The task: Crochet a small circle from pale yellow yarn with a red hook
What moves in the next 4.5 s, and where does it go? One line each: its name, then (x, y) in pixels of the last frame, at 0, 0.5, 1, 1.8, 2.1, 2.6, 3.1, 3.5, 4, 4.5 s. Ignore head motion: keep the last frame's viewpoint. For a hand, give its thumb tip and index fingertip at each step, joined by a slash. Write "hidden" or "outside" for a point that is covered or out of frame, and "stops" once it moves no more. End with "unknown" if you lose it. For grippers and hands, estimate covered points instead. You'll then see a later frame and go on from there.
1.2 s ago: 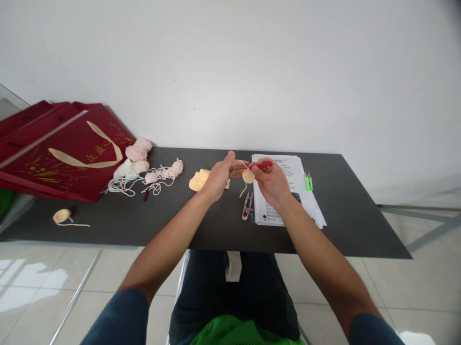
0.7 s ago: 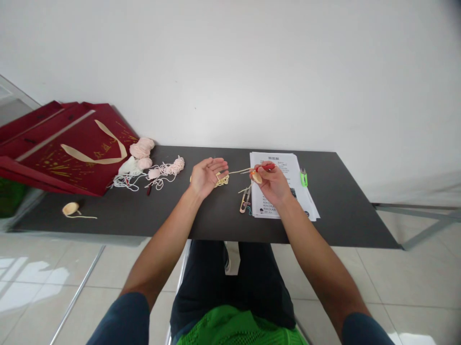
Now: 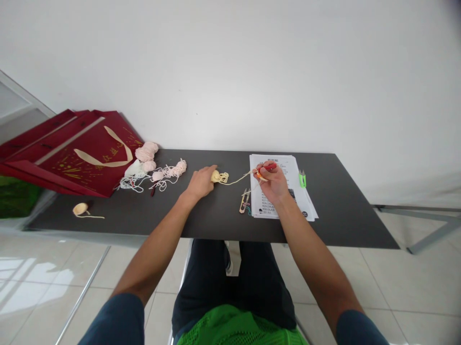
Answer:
red crochet hook: (269, 166) (239, 169) (239, 171) (261, 160) (248, 167) (247, 170) (234, 173) (230, 177) (236, 173) (246, 165)
small pale yellow crochet circle in progress: (261, 176) (236, 182) (236, 187) (252, 173) (244, 183) (242, 185) (231, 188) (227, 191) (232, 187) (241, 178)
pale yellow yarn ball: (214, 176) (216, 167) (214, 170) (192, 169) (194, 169) (203, 167) (211, 173) (214, 177) (206, 173) (201, 167)
orange stitch marker: (257, 174) (231, 182) (231, 187) (249, 172) (240, 181) (232, 185) (225, 187) (225, 187) (226, 187) (236, 177)
left hand: (211, 182)/(218, 168) (214, 172)/(218, 160) (219, 176)/(219, 168) (209, 163)/(213, 162) (225, 172)/(223, 164) (211, 170)/(203, 160) (214, 169)/(213, 163) (218, 170)/(217, 166) (203, 170)/(205, 163) (201, 170)/(206, 162)
right hand: (259, 169)/(266, 167) (230, 176)/(229, 170) (230, 179)/(232, 174) (254, 164)/(257, 161) (241, 175)/(243, 170) (238, 178)/(239, 167) (224, 182)/(226, 166) (220, 185)/(221, 174) (226, 179)/(230, 176) (237, 169)/(242, 166)

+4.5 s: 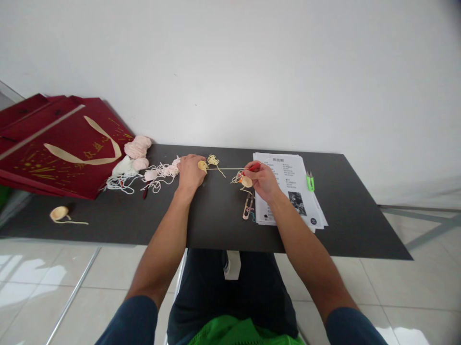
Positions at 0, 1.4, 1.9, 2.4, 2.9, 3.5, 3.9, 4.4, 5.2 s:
red crochet hook: (253, 167) (262, 163) (260, 163) (253, 166) (258, 165) (257, 164) (255, 165) (259, 165) (259, 164)
small pale yellow crochet circle in progress: (246, 181) (250, 170) (253, 173) (248, 179) (247, 174) (235, 171) (237, 172) (243, 172) (244, 171)
pale yellow yarn ball: (201, 168) (192, 176) stops
orange stitch marker: (241, 180) hidden (248, 168) (243, 176) (243, 170) (230, 166) (231, 167) (234, 167) (240, 166)
left hand: (200, 170)/(206, 160) (225, 163)/(230, 162) (245, 177)/(243, 151) (216, 162)/(219, 139) (232, 179)/(245, 167) (240, 167)/(233, 150) (241, 169)/(236, 152) (244, 169)/(239, 154) (241, 167)/(236, 155)
right hand: (243, 172)/(248, 168) (252, 161)/(257, 158) (249, 165)/(252, 161) (245, 171)/(247, 165) (246, 165)/(252, 162) stops

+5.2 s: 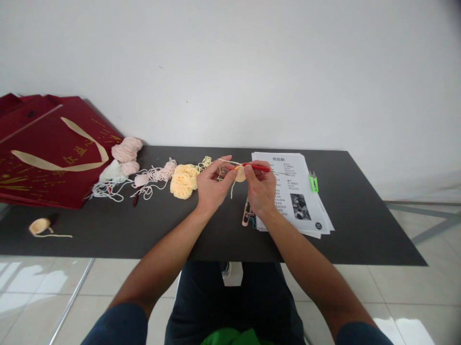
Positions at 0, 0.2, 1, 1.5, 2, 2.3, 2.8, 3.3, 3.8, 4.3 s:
red crochet hook: (258, 167) (257, 167) (256, 173) (256, 173) (254, 173) (250, 174) (249, 173) (252, 171) stops
orange stitch marker: (236, 169) (236, 170) hidden hidden hidden hidden hidden hidden hidden (231, 179)
left hand: (237, 170)/(232, 157) (237, 170)/(235, 161) (234, 175)/(239, 167) (235, 174)/(239, 174) (238, 173)/(235, 163) (233, 169)/(231, 160) (230, 167)/(229, 160) (234, 174)/(235, 161) (234, 179)/(237, 162) (228, 176)/(236, 168)
right hand: (246, 166)/(250, 165) (244, 167)/(250, 164) (239, 171)/(245, 169) (239, 171)/(244, 170) (239, 169)/(243, 169) (237, 171)/(241, 167) (236, 174)/(239, 167) (238, 172)/(242, 168) stops

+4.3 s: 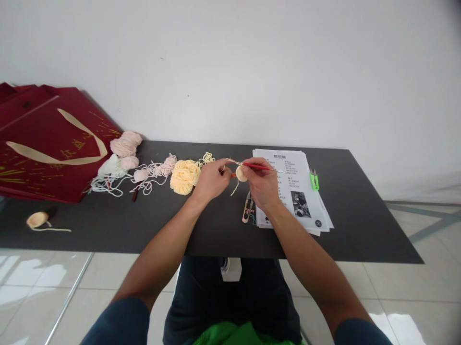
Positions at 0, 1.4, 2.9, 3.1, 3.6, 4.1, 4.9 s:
red crochet hook: (257, 167) (261, 166) (256, 181) (253, 181) (253, 174) (260, 165) (267, 165)
small pale yellow crochet circle in progress: (241, 173) (235, 171) (231, 167) (231, 166) (231, 164) (234, 168) (233, 175)
orange stitch marker: (233, 175) (234, 188) stops
left hand: (229, 172)/(238, 164) (234, 167)/(227, 147) (228, 161)/(215, 146) (229, 161)/(216, 147) (228, 160)/(220, 148) (230, 163)/(221, 147) (232, 170)/(225, 145)
right hand: (242, 168)/(247, 164) (248, 166)/(253, 164) (239, 175)/(236, 168) (238, 175)/(236, 168) (237, 172)/(238, 166) (245, 167)/(250, 163) (251, 165)/(256, 165)

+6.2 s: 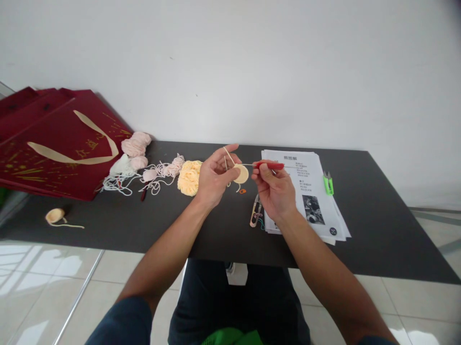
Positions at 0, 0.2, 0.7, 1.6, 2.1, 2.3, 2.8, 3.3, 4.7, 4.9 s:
red crochet hook: (269, 165) (268, 166) (268, 167) (269, 168) (272, 171) (274, 173) (277, 176) (268, 168) stops
small pale yellow crochet circle in progress: (241, 173) (238, 174) (234, 174) (231, 177) (224, 182) (224, 184) (225, 189) (236, 177) (250, 175) (249, 175)
left hand: (243, 170)/(237, 147) (242, 169)/(235, 147) (240, 169)/(234, 149) (240, 173)/(236, 148) (234, 180)/(248, 158) (233, 183)/(250, 166) (232, 191)/(253, 175) (246, 175)/(245, 163) (255, 168)/(246, 147) (255, 168)/(243, 144)
right hand: (261, 163)/(260, 163) (258, 164)/(259, 163) (258, 166)/(259, 165) (259, 168)/(263, 167) (261, 174)/(265, 171) (261, 178)/(267, 174) (263, 181)/(268, 177) (260, 167)/(262, 165) stops

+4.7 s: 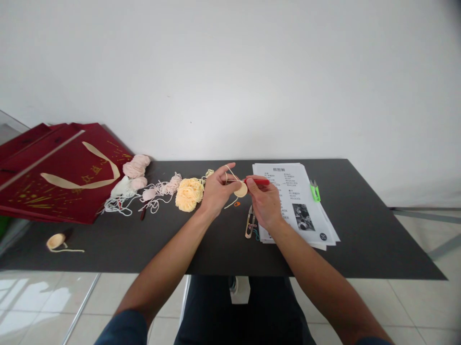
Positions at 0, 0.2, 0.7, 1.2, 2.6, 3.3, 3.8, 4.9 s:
red crochet hook: (259, 181) (258, 182) (253, 187) (251, 197) (259, 183) (252, 182) (252, 181) (260, 184)
small pale yellow crochet circle in progress: (241, 189) (240, 189) (234, 190) (233, 189) (221, 192) (228, 191) stops
left hand: (244, 183)/(236, 163) (244, 183)/(233, 161) (237, 183)/(223, 159) (235, 181)/(219, 160) (226, 190)/(233, 171) (236, 186)/(231, 167) (237, 186)/(232, 170) (232, 184)/(225, 165)
right hand: (248, 178)/(248, 178) (247, 179)/(248, 178) (243, 185)/(242, 181) (239, 192)/(236, 184) (250, 185)/(253, 184) (247, 181)/(244, 180) (246, 179)/(245, 179) (250, 182)/(253, 183)

